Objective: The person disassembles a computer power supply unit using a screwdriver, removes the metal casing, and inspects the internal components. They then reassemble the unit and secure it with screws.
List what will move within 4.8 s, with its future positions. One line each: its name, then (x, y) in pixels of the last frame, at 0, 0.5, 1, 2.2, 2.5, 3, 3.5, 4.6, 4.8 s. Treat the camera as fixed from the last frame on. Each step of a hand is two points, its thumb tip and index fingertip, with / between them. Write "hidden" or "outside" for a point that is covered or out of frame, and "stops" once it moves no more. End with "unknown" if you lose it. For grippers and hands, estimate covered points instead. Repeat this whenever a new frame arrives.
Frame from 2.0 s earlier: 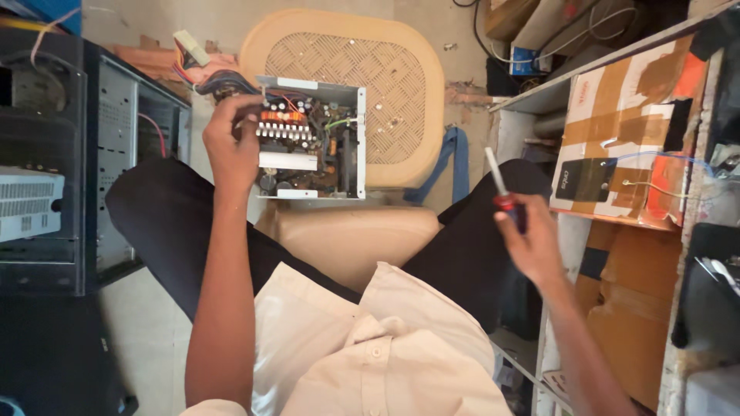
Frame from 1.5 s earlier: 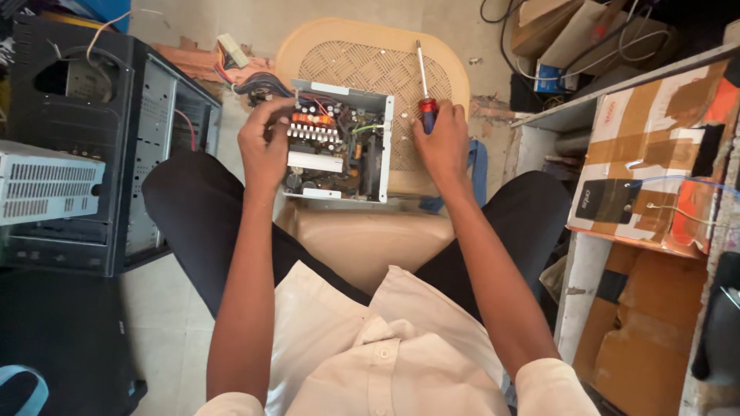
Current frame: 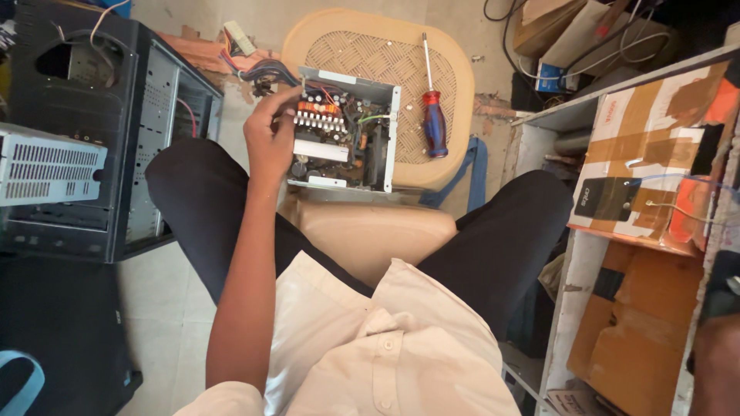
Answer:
open power supply unit with cable bundle: (343, 132) (346, 133) (340, 137) (340, 139) (343, 133) (344, 119) (352, 117) (345, 133) (337, 143)
slim black handled tool: hidden (506, 214) (363, 92) (346, 107) (337, 102) (345, 93) (339, 86) (353, 112) (356, 122)
left hand: (288, 111)/(297, 89) (291, 112)/(299, 90) (293, 105)/(294, 90) (301, 103)/(270, 64) (299, 104)/(272, 68) (303, 96)/(260, 65) (308, 92)/(269, 68) (348, 120)/(320, 82) (349, 127)/(348, 66)
right hand: (719, 306)/(725, 307) (499, 210)/(488, 184) (374, 119)/(359, 96) (351, 118)/(344, 98) (349, 114)/(339, 95) (347, 101)/(353, 89) (345, 92)/(345, 80) (372, 152)/(360, 133) (363, 174)/(352, 157)

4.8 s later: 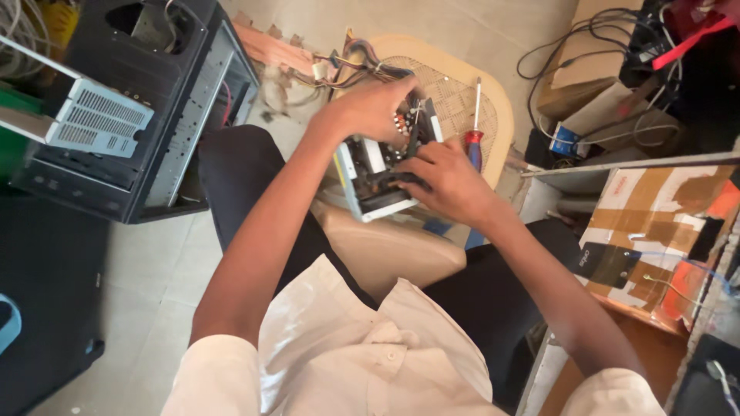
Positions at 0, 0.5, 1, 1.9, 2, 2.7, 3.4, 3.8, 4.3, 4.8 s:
open power supply unit with cable bundle: (388, 156) (394, 150) (392, 147) (393, 141) (392, 144) (394, 152) (400, 157) stops
slim black handled tool: (413, 141) (413, 123) (411, 99) (413, 57) (412, 60) (456, 32) (536, 212) (660, 294) hidden hidden
left hand: (401, 144)/(413, 90) (405, 202)/(373, 118) (396, 209)/(373, 115) (395, 205)/(370, 114) (396, 203)/(370, 113) (392, 213)/(371, 122) (396, 216)/(377, 125) stops
right hand: (406, 189)/(402, 172) (414, 173)/(403, 154) (403, 77)/(404, 69) (412, 10)/(407, 13) (407, 11)/(404, 10) outside/(461, 2) (582, 209)/(584, 201) (651, 290)/(662, 281) (673, 384)/(682, 387) (629, 297)/(624, 291)

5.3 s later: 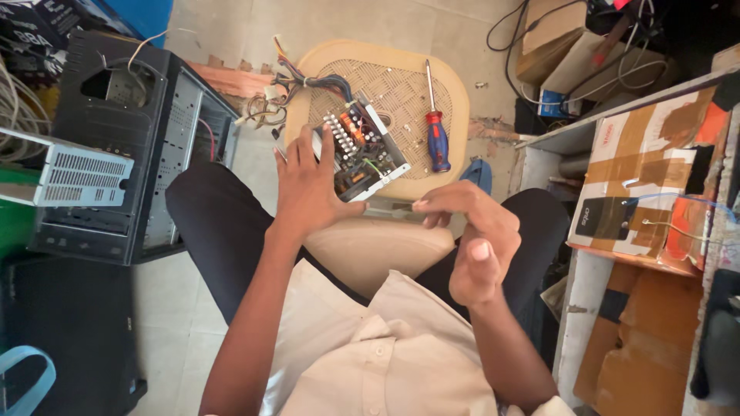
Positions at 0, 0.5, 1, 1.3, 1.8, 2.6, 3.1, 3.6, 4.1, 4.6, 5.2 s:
open power supply unit with cable bundle: (354, 150) (356, 151) (352, 154) (351, 158) (354, 144) (354, 173) (360, 191) (369, 196) (371, 200) (374, 198) (376, 185)
left hand: (362, 209)/(324, 128) (364, 209)/(323, 129) (366, 208)/(328, 130) (348, 128)/(323, 81) (319, 129)/(313, 131) (337, 181)/(327, 162) (331, 198)/(329, 177) (336, 197)/(333, 178) (341, 201)/(338, 180) (348, 203)/(337, 175) (353, 203)/(328, 169)
right hand: (476, 237)/(427, 204) (417, 199)/(407, 193) (374, 135)/(387, 112) (385, 138)/(388, 132) (388, 103)/(391, 81) (385, 181)/(396, 147) (401, 195)/(411, 160) (406, 205)/(409, 171) (405, 216)/(414, 180) (410, 213)/(410, 186) (336, 207)/(339, 168)

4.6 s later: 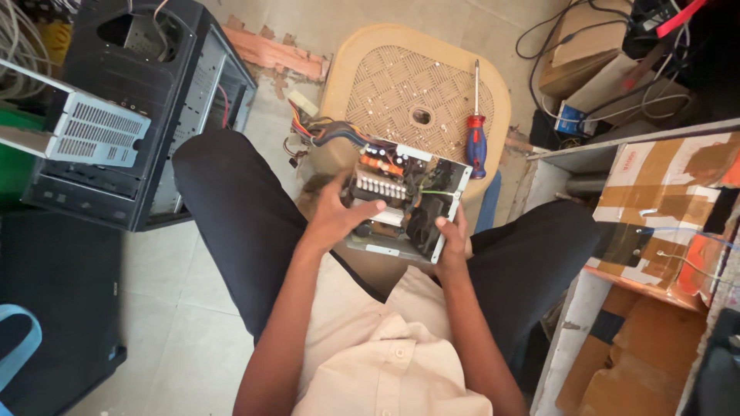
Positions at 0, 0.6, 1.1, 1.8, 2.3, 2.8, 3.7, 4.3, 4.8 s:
left hand: (381, 205)/(370, 173) (383, 205)/(358, 164) (378, 201)/(364, 173) (387, 203)/(364, 174) (402, 219)/(356, 172) (392, 213)/(344, 149) (396, 210)/(359, 161) (390, 203)/(354, 162) (380, 198)/(351, 162)
right hand: (440, 222)/(440, 193) (377, 212)/(388, 171) (324, 178)/(333, 153) (349, 178)/(348, 148) (360, 153)/(364, 133) (369, 190)/(360, 175) (420, 184)/(402, 144) (451, 172)/(470, 131) (454, 220)/(444, 200)

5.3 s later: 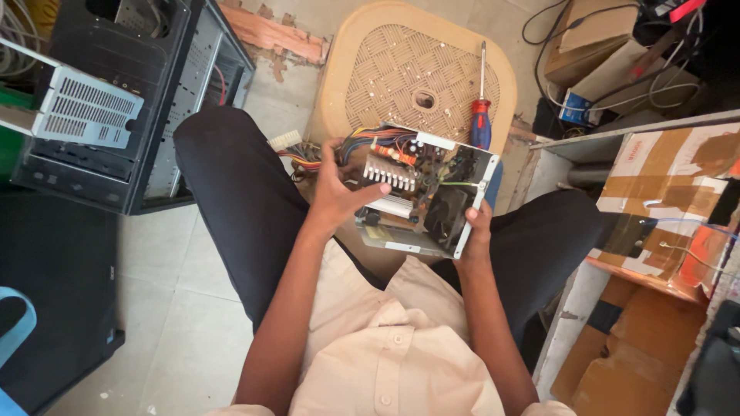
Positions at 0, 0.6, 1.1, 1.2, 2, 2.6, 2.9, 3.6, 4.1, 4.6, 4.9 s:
open power supply unit with cable bundle: (425, 192) (430, 187) (438, 190) (438, 193) (431, 189) (428, 180) (419, 150) (415, 140) (416, 139) (427, 143) (427, 143)
red and blue handled screwdriver: (481, 107) (481, 107) (481, 107) (481, 107) (481, 107) (481, 107) (481, 107) (481, 107) (491, 100) (659, 61) (650, 56)
left hand: (386, 187)/(351, 141) (394, 187)/(352, 142) (400, 196)/(362, 153) (397, 194)/(363, 155) (393, 186)/(357, 146) (390, 173)/(357, 138) (390, 150)/(354, 126) (376, 140)/(344, 112) (358, 137)/(339, 100) (501, 93)/(517, 55) (517, 104)/(530, 84)
right hand: (471, 209)/(456, 187) (475, 208)/(454, 183) (491, 212)/(465, 185) (492, 213)/(466, 185) (485, 204)/(462, 183) (481, 194)/(460, 179) (473, 156)/(457, 150) (490, 141)/(491, 141) (486, 138)/(500, 135) (656, 85)/(683, 68) (605, 79)/(631, 54)

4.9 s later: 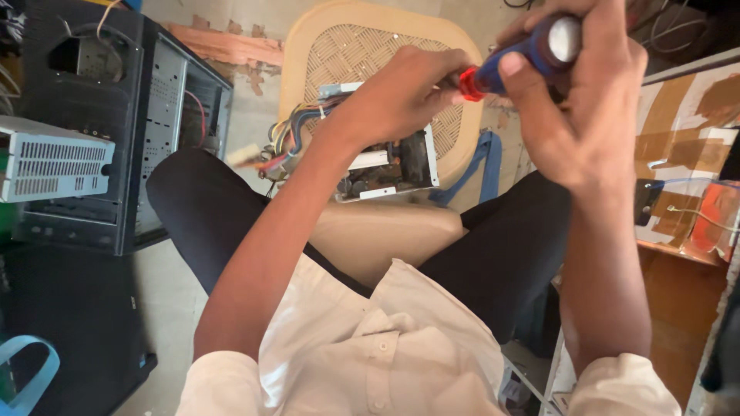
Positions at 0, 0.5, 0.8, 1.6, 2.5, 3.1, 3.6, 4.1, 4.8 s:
red and blue handled screwdriver: (491, 74) (483, 65) (480, 66) (477, 57) (478, 66) (478, 63) (476, 61) (471, 56) (470, 9)
left hand: (464, 97)/(474, 73) (449, 98)/(462, 76) (448, 100)/(459, 79) (442, 98)/(454, 74) (445, 101)/(448, 85) (449, 99)/(444, 84) (446, 100)/(444, 82) (443, 99)/(444, 76) (435, 98)/(436, 85)
right hand: (530, 66)/(549, 36) (498, 62)/(518, 39) (499, 66)/(517, 41) (495, 65)/(503, 38) (492, 24)/(483, 34) (503, 28)/(479, 35) (497, 31)/(474, 41) (493, 21)/(474, 43) outside/(463, 22)

